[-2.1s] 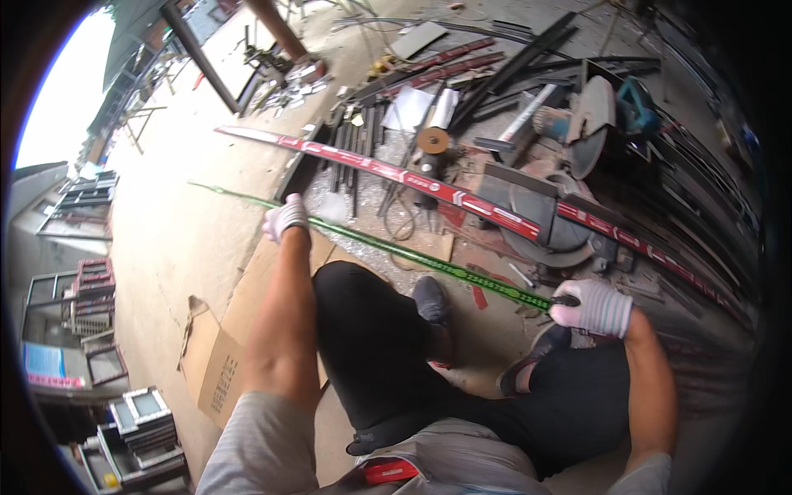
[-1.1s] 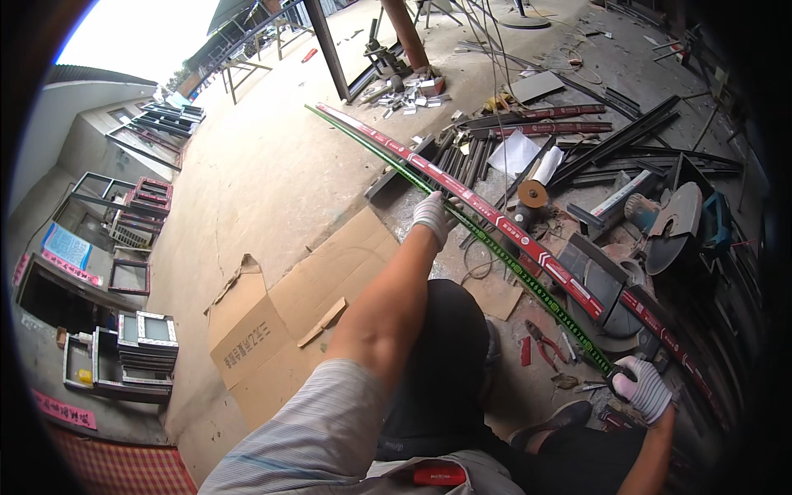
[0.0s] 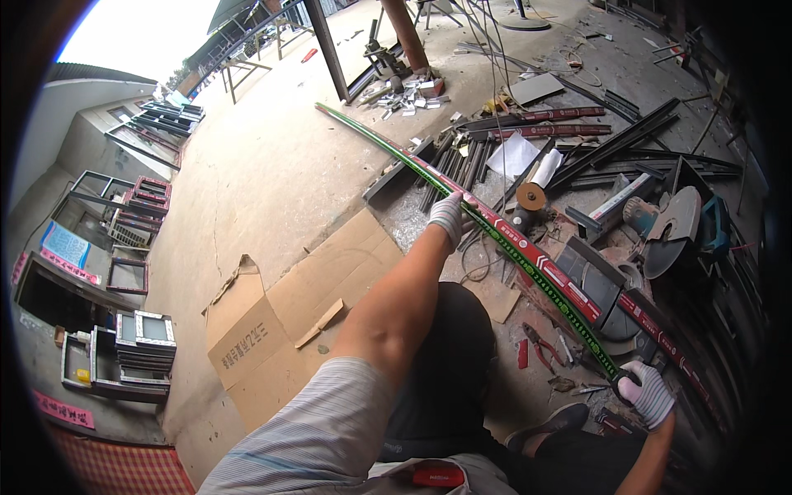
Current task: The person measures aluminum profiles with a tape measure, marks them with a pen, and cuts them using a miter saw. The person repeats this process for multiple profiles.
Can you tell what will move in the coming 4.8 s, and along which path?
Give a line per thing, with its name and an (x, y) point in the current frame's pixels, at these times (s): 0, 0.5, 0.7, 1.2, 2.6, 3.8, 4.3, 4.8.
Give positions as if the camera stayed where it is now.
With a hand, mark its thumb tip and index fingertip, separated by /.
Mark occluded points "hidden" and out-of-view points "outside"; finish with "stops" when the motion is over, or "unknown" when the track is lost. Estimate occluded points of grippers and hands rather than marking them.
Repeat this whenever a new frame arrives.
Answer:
green tape measure: (483, 224) (484, 225) (483, 226) (485, 229) (543, 255) (549, 262) (555, 266) (559, 270)
left hand: (457, 191)/(466, 196) (459, 194)/(470, 200) (459, 194)/(470, 201) (460, 196)/(469, 203) (487, 211)/(482, 222) (491, 210)/(489, 223) (492, 202)/(491, 210) (499, 197)/(497, 205)
right hand: (623, 385)/(621, 375) (619, 381)/(619, 370) (614, 378)/(616, 367) (608, 372)/(610, 363) (606, 344)/(617, 333) (603, 346)/(616, 332) stops

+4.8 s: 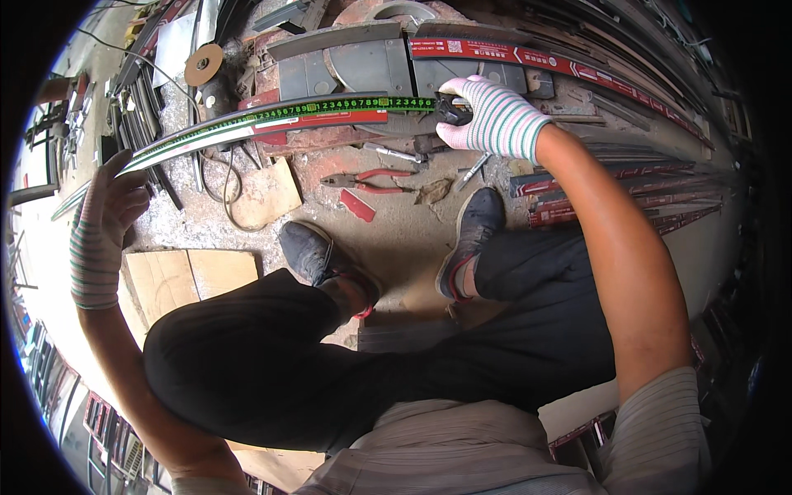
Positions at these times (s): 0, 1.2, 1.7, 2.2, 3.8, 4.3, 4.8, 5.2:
green tape measure: (254, 118) (214, 155) (201, 217) (217, 274) (210, 269) (207, 274) (216, 259) (208, 260)
aluminum profile with red film: (186, 147) (180, 137) (181, 135) (187, 144) (153, 137) (146, 127) (138, 119) (136, 113)
left hand: (98, 173)/(128, 157) (160, 147)/(175, 145) (188, 151)/(187, 142) (243, 153)/(237, 97) (188, 120)/(177, 107) (228, 101)/(222, 70) (217, 94)/(204, 63) (222, 119)/(222, 99)
right hand: (445, 131)/(447, 91) (436, 151)/(433, 131) (461, 226)/(463, 181) (434, 265)/(455, 222) (423, 262)/(441, 219) (421, 266)/(437, 221) (420, 260)/(436, 221) (412, 250)/(434, 223)

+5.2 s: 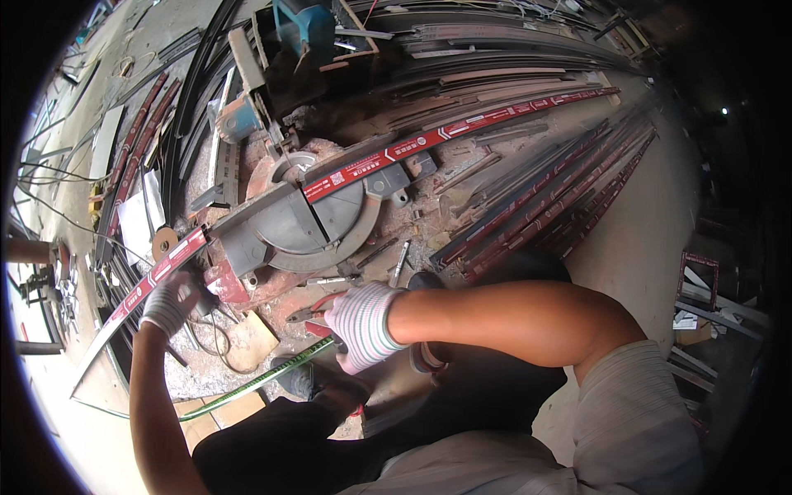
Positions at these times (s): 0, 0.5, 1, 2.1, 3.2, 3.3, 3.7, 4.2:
green tape measure: (223, 401) (259, 361) (277, 349) (276, 330) (281, 325) (281, 323) (279, 322) (273, 324)
left hand: (195, 296)/(189, 279) (260, 367)/(258, 354) (250, 356)/(253, 368) (257, 344)/(258, 355) (255, 336)/(254, 350) stops
right hand: (348, 359)/(360, 333) (322, 369)/(344, 342) (324, 360)/(340, 327) (328, 318)/(326, 304) (335, 320)/(331, 306) (343, 321)/(335, 308) (348, 320)/(335, 307) (326, 316)/(319, 303)

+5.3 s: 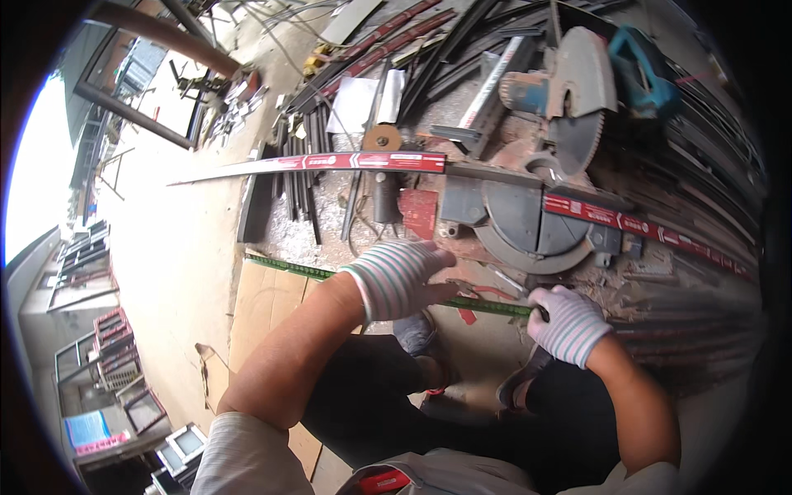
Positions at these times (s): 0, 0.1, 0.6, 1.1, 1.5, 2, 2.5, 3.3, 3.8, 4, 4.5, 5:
green tape measure: (452, 301) (353, 277) (373, 304) (330, 316) (171, 260) (220, 192) (112, 211) (94, 231) (118, 211) (93, 215) (104, 211) (96, 213)
left hand: (450, 291)/(446, 263) (463, 297)/(460, 269) (466, 299)/(458, 285) (239, 379)/(261, 365) (115, 392)/(130, 390) (46, 359)/(51, 353) unknown
right hand: (536, 315)/(537, 304) (540, 313)/(541, 305) (512, 362)/(513, 357) (536, 398)/(539, 381) (213, 246)/(247, 227) (292, 162)/(308, 159) (116, 174)/(130, 167) (87, 215)/(93, 212) (114, 195)/(119, 191) (89, 197)/(94, 195) (101, 204)/(105, 202) (95, 203)/(98, 201)

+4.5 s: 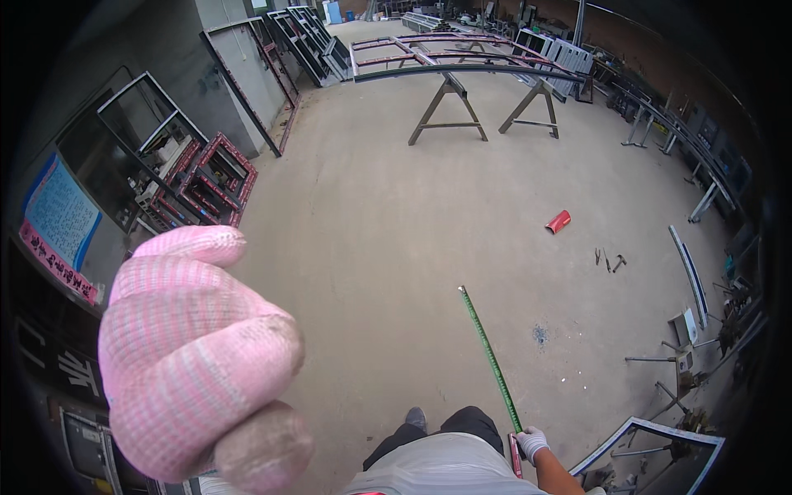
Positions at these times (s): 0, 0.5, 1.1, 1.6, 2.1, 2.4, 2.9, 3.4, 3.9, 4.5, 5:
green tape measure: (491, 359) (464, 246) (428, 157) (427, 112) (459, 110) (457, 109) (453, 88) (425, 87) (436, 83) (428, 77) (418, 76)
left hand: (327, 388)/(299, 337) (396, 252)/(390, 259) (399, 167)/(396, 175) (417, 120)/(417, 124) (455, 101)/(452, 109) (461, 100)/(455, 105) (456, 98)/(454, 102) (435, 89)/(433, 92) (429, 82)/(431, 86) (400, 78)/(402, 80) (383, 81)/(384, 84)
right hand: (517, 437)/(519, 437) (503, 304)/(503, 306) (465, 185)/(468, 189) (454, 140)/(455, 144) (462, 117)/(463, 119) (453, 115)/(456, 119) (454, 109)/(456, 115) (457, 100)/(460, 103) (475, 88)/(477, 90) (468, 76)/(468, 77) (459, 71)/(457, 71)

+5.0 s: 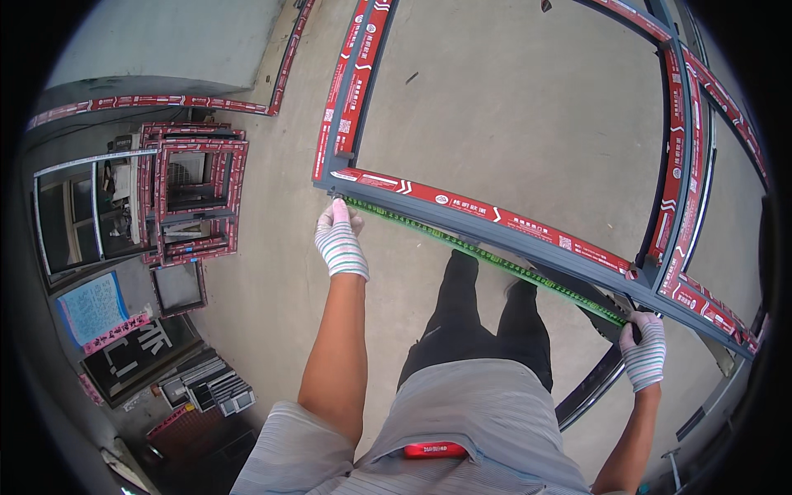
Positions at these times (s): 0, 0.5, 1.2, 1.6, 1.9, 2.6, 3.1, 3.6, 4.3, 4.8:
green tape measure: (483, 255) (463, 241) (444, 232) (443, 234) (441, 236) (433, 239) (430, 244) stops
left hand: (337, 201)/(344, 204) (318, 193)/(318, 192) (324, 191)/(324, 189) (321, 191)/(320, 190) (318, 192)/(317, 191) (319, 191)/(318, 189) (317, 192)/(317, 189) stops
right hand: (633, 328)/(633, 319) (631, 307)/(630, 298) (634, 312)/(634, 301) (634, 313)/(633, 301) (634, 314)/(633, 301) (637, 320)/(635, 306) (640, 323)/(638, 310) (641, 327)/(640, 312) stops

